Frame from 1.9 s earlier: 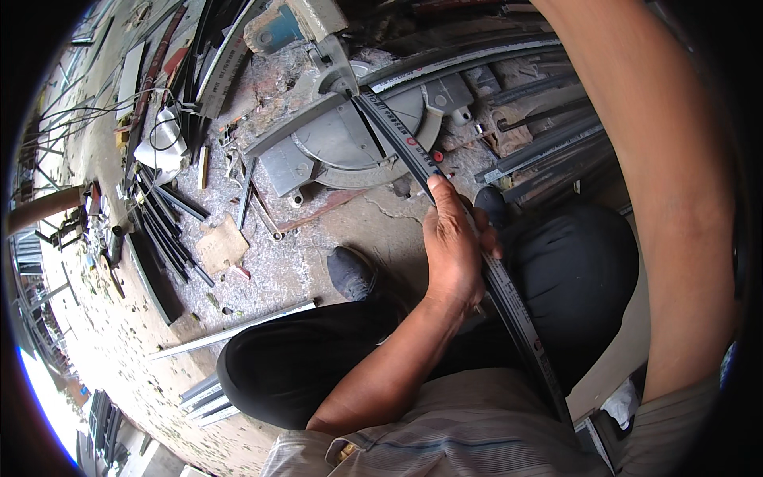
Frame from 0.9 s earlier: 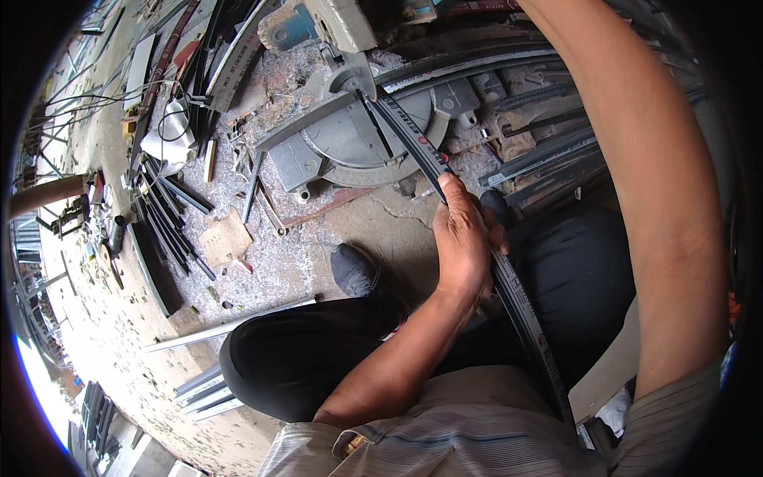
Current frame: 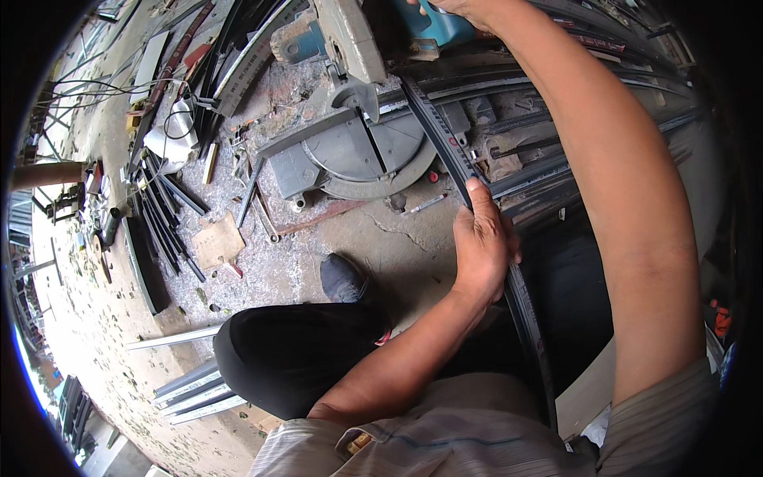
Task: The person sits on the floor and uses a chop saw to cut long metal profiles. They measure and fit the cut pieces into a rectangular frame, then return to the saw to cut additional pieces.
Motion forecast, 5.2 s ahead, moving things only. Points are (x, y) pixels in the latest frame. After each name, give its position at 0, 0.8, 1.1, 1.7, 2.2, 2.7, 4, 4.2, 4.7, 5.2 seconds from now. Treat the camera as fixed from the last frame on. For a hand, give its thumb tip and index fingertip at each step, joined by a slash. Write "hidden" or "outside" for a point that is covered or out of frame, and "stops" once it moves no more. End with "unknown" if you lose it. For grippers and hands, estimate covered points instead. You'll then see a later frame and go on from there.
long metal profile with white printed film: (520, 304) (518, 342) (500, 350) (417, 336) (312, 280) (302, 316) hidden hidden (52, 375) hidden
chop saw head with teal handle: (355, 42) (348, 4) (349, 4) (349, 4) (349, 4) (349, 4) (349, 4) hidden hidden hidden
left hand: (472, 176)/(498, 221) (486, 251)/(502, 276) (459, 274)/(478, 292) (282, 264)/(345, 268) (186, 259)/(235, 245) (187, 305)/(222, 292) (101, 471)/(106, 466) unknown
right hand: outside outside (473, 33)/(473, 4) (481, 389)/(494, 365) (555, 331)/(565, 306) (695, 311)/(697, 276) unknown

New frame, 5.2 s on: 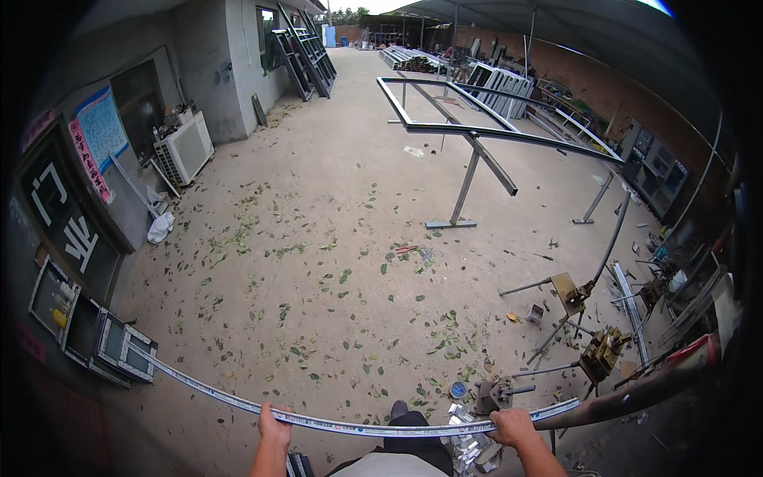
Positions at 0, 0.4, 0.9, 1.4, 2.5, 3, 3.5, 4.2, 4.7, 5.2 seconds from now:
long metal profile with white printed film: (381, 430) (362, 347) (348, 253) (346, 162) (403, 113) (401, 109) (397, 108) (396, 104) (401, 114) (399, 115)
left hand: (265, 402)/(270, 407) (265, 350)/(270, 356) (277, 267)/(279, 273) (321, 167)/(324, 175) (336, 129)/(335, 133) (361, 122)/(359, 127) (388, 101)/(387, 105) (395, 104)/(396, 106) stops
right hand: (487, 434)/(496, 425) (458, 327)/(466, 319) (401, 231)/(410, 226) (380, 176)/(393, 188) (405, 121)/(410, 129) (406, 117)/(410, 124) (404, 116)/(408, 122) (401, 111)/(404, 117) stops

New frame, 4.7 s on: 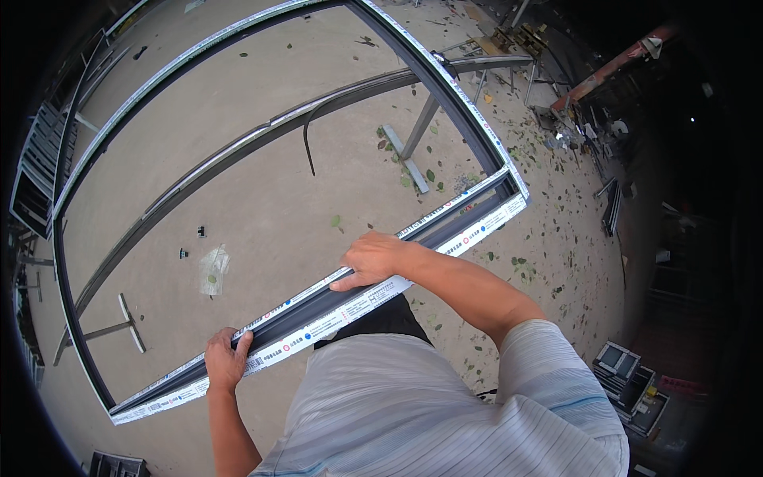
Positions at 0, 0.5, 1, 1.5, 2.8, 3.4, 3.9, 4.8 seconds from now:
long metal profile with white printed film: (322, 286) (325, 289) (335, 282) (349, 271) (374, 265) (277, 325) (242, 300) (264, 320)
left hand: (248, 334)/(237, 339) (249, 337)/(239, 344) (249, 337)/(238, 342) (246, 334)/(237, 342) (290, 315)/(276, 321) (304, 305)/(292, 321) (287, 263)/(275, 288) (304, 296)/(291, 313)
right hand: (334, 289)/(362, 273) (336, 291)/(362, 276) (337, 292)/(363, 277) (383, 253)/(417, 243) (387, 261)/(402, 252) (446, 215)/(462, 207) (432, 162)/(450, 158) (454, 211)/(465, 206)

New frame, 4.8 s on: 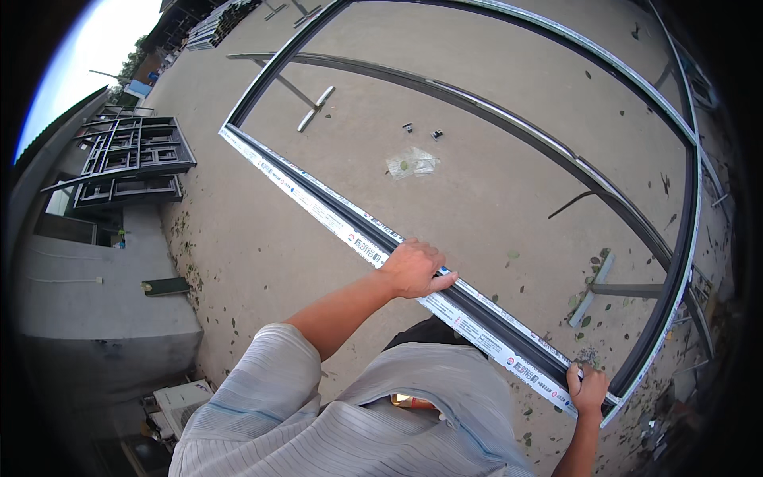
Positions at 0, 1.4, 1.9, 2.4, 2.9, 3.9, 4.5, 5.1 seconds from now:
long metal profile with white printed film: (411, 248) (528, 340) (521, 335) (533, 334) (533, 345) (534, 347) (551, 332) (556, 349)
left hand: (454, 277)/(432, 271) (511, 320)/(495, 317) (506, 314)/(486, 308) (515, 316)/(499, 311) (522, 321)/(497, 326) (523, 323)/(500, 326) (538, 317)/(514, 308) (545, 348)/(521, 319)
right hand: (574, 369)/(580, 376) (545, 362)/(551, 366) (538, 358)/(542, 369) (557, 355)/(553, 366) (556, 363)/(553, 387) (558, 362)/(554, 384) (568, 346)/(569, 362) (575, 371)/(586, 373)

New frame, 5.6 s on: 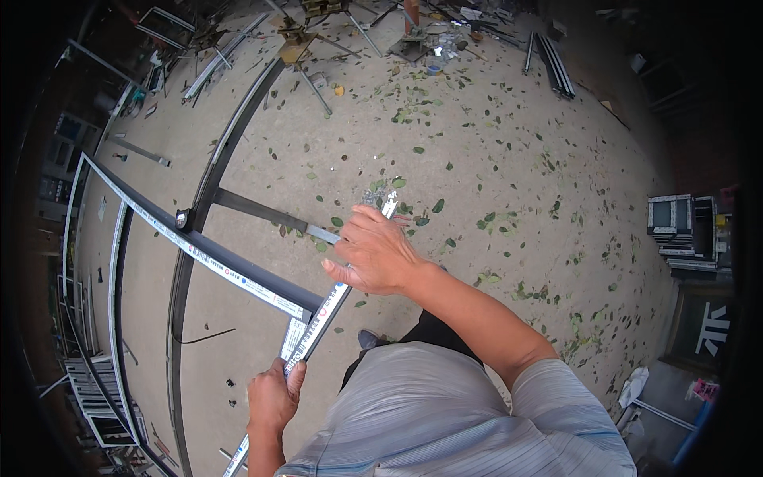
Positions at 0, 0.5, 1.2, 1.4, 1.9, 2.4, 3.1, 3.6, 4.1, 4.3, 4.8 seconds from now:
long metal profile with white printed film: (286, 370) (420, 249) (482, 75) (496, 51) (526, 16) outside outside outside outside outside outside
left hand: (303, 364)/(287, 374) (443, 231)/(411, 252) (502, 75)/(478, 83) (512, 54)/(491, 58) (533, 22)/(519, 24) outside/(515, 1) outside outside outside stops
right hand: (329, 268)/(353, 255) (503, 123)/(505, 125) (541, 70)/(540, 71) (549, 60)/(548, 60) (556, 33)/(556, 31) (554, 12)/(554, 10) (562, 3)/(562, 1) outside outside outside outside

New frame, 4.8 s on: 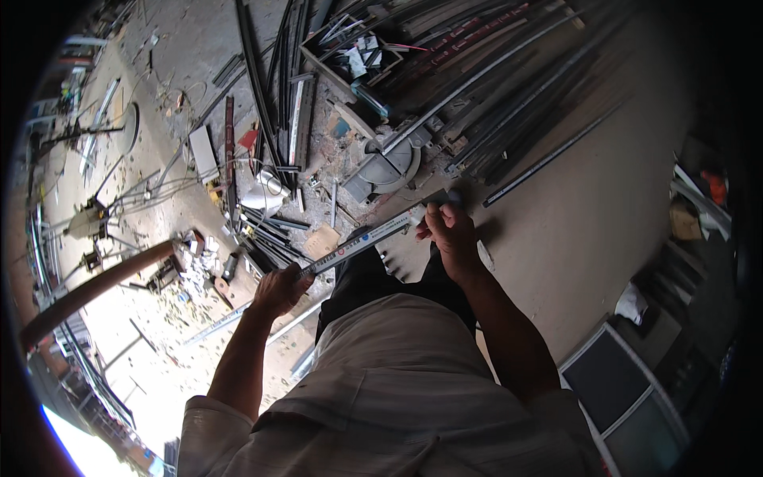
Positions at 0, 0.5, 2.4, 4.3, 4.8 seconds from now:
long metal profile with white printed film: (294, 279) (363, 254) (328, 203) stops
chop saw head with teal handle: (358, 117) (358, 117) (358, 117) (380, 126) (393, 145)
left hand: (314, 278)/(295, 282) (389, 253)/(366, 255) (344, 190)/(332, 198) stops
right hand: (430, 208)/(424, 218) (463, 180)/(459, 192) (373, 158)/(373, 161) (369, 102)/(366, 100) (411, 136)/(408, 121)

